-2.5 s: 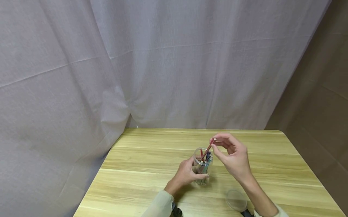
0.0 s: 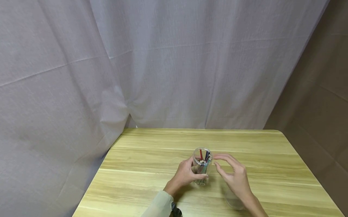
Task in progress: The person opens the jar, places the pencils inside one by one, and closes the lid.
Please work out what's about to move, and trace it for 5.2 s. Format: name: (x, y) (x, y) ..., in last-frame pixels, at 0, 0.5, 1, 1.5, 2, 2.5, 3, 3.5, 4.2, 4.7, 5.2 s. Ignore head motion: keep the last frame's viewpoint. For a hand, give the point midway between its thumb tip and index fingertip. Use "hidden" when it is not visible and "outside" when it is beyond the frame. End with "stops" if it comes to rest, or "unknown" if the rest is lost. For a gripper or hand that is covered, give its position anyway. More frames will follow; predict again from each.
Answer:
clear round plastic lid: (235, 200) (235, 200) (235, 200) (234, 198) (235, 198) (240, 187) (237, 157) (221, 146) (203, 155) stops
right hand: (221, 161) (234, 169) (233, 187) (235, 196) (235, 198) (240, 183) (238, 154) (222, 145) (206, 154) stops

